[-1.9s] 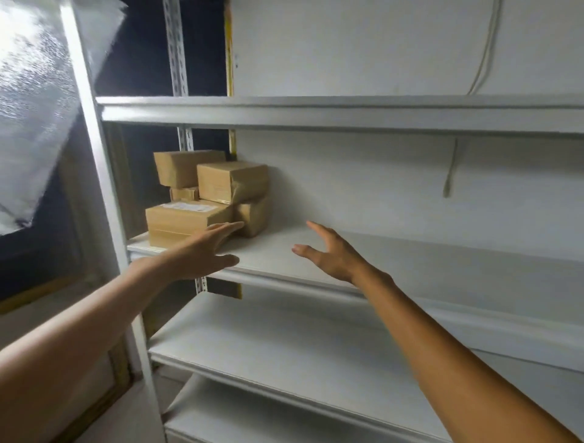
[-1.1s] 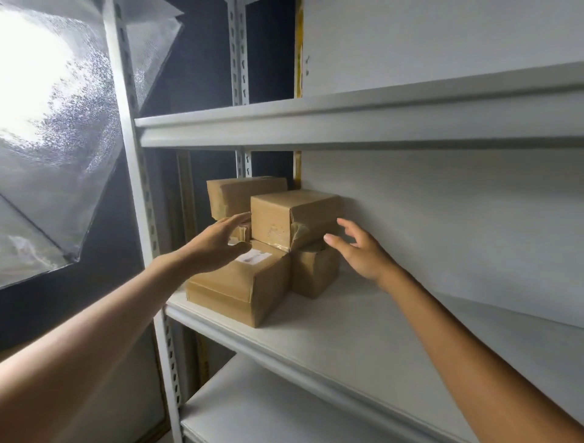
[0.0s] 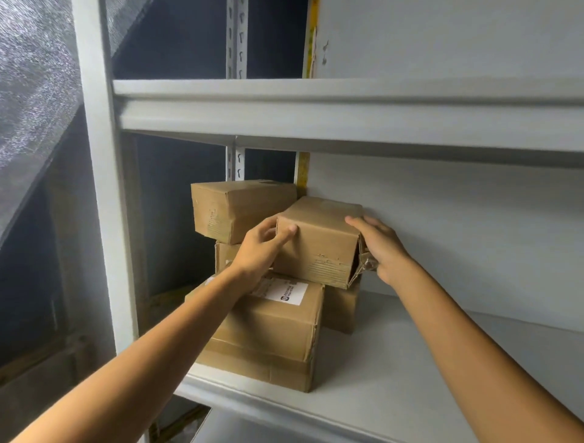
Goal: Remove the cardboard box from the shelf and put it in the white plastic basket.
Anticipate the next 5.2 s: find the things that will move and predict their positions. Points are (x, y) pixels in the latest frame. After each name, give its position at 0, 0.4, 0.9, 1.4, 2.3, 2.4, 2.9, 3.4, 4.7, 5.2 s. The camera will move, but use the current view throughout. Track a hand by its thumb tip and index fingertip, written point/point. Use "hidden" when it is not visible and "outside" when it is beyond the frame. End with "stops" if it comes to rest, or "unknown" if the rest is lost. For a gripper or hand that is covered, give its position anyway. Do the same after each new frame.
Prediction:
plain cardboard box with torn patch: (319, 241) (347, 234) outside hidden hidden hidden hidden hidden hidden hidden
left hand: (295, 226)/(293, 215) (327, 237)/(313, 207) (533, 328)/(505, 288) outside unknown
right hand: (345, 216)/(353, 216) (381, 239)/(390, 214) outside unknown

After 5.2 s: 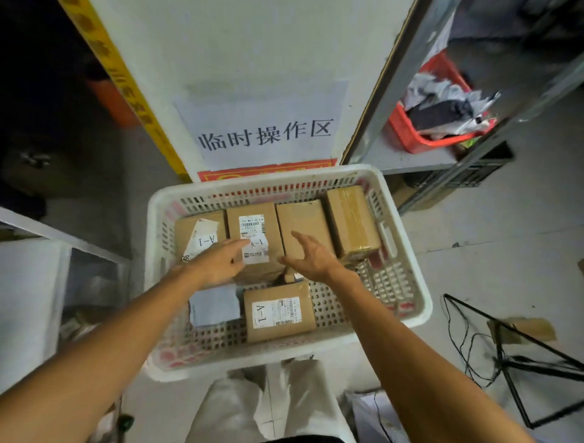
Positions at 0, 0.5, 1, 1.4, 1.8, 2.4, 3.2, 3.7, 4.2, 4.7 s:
left hand: (244, 262)/(249, 238) (64, 289)/(44, 238) unknown
right hand: (277, 258)/(291, 230) (123, 261)/(120, 205) unknown

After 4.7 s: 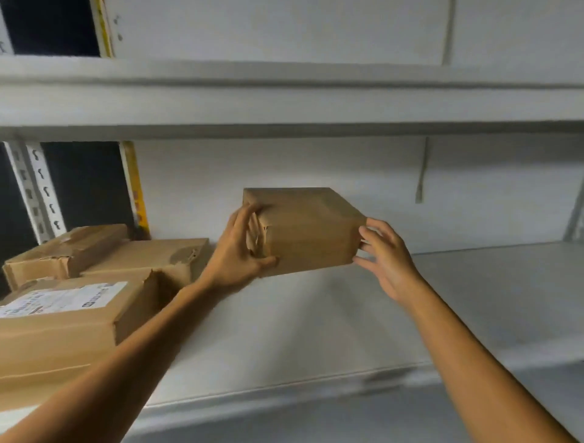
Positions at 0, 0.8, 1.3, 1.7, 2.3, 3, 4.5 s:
wide cardboard box with torn patch: (303, 228) outside hidden hidden hidden outside hidden
left hand: (279, 258)/(266, 204) outside outside unknown
right hand: (358, 230)/(355, 224) outside unknown

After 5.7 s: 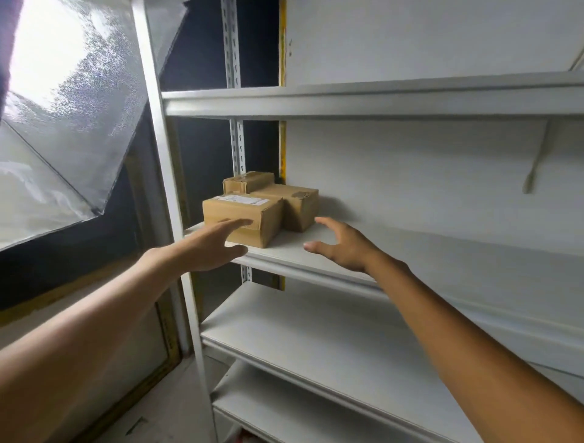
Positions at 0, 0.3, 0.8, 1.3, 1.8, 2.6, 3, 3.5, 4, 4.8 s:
cardboard box with white shipping label: (244, 217) (244, 217) (244, 217) (236, 217) (250, 227) (290, 237) (300, 225) (454, 249) outside hidden
left hand: (247, 244)/(254, 216) (223, 221)/(229, 196) (216, 213)/(220, 191) (221, 213)/(224, 197) (235, 221)/(238, 205) (266, 216)/(269, 220) (276, 215)/(285, 213) (411, 249)/(428, 234) outside unknown
right hand: (304, 242)/(315, 215) (291, 216)/(299, 194) (261, 208)/(271, 188) (249, 221)/(259, 200) (265, 229)/(277, 210) (317, 222)/(328, 231) (331, 224)/(333, 218) (493, 279)/(514, 250) unknown

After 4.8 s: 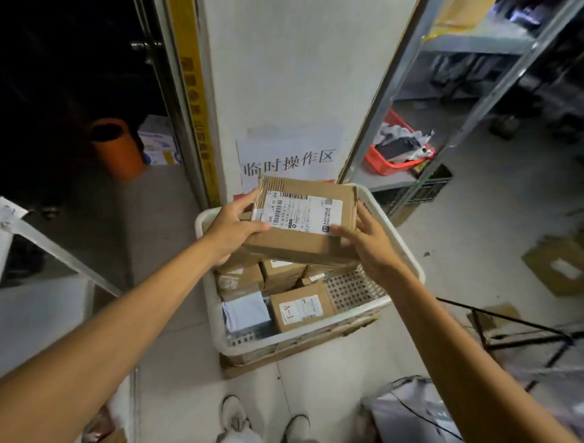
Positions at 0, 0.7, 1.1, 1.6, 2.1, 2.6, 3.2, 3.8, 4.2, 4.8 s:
cardboard box with white shipping label: (303, 220) (316, 210) (306, 216) stops
left hand: (267, 228)/(261, 190) (299, 217)/(287, 194) (301, 236)/(299, 205) (311, 232)/(308, 216) (250, 256)/(233, 221) unknown
right hand: (331, 231)/(337, 203) (339, 209)/(339, 194) (327, 216)/(326, 201) (333, 220)/(330, 213) (280, 238)/(270, 205) outside unknown

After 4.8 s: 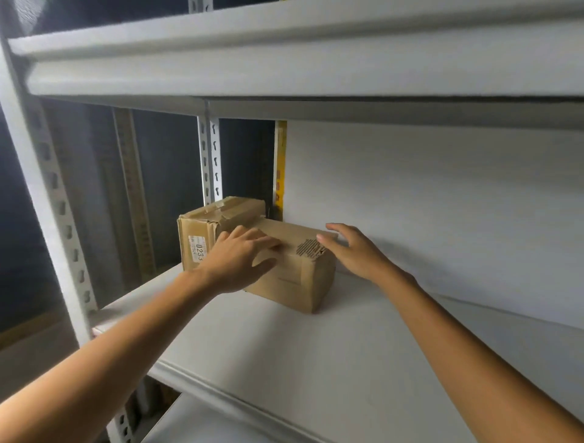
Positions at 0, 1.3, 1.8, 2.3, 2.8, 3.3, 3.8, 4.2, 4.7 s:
cardboard box with exposed corrugation: (287, 265) (334, 267) (353, 266) (375, 267) outside hidden hidden hidden hidden
left hand: (277, 258)/(286, 237) (334, 285)/(291, 234) (334, 289)/(309, 241) (344, 289)/(333, 244) outside unknown
right hand: (317, 237)/(323, 224) (362, 276)/(360, 251) (379, 286)/(388, 262) (399, 297)/(410, 268) outside unknown

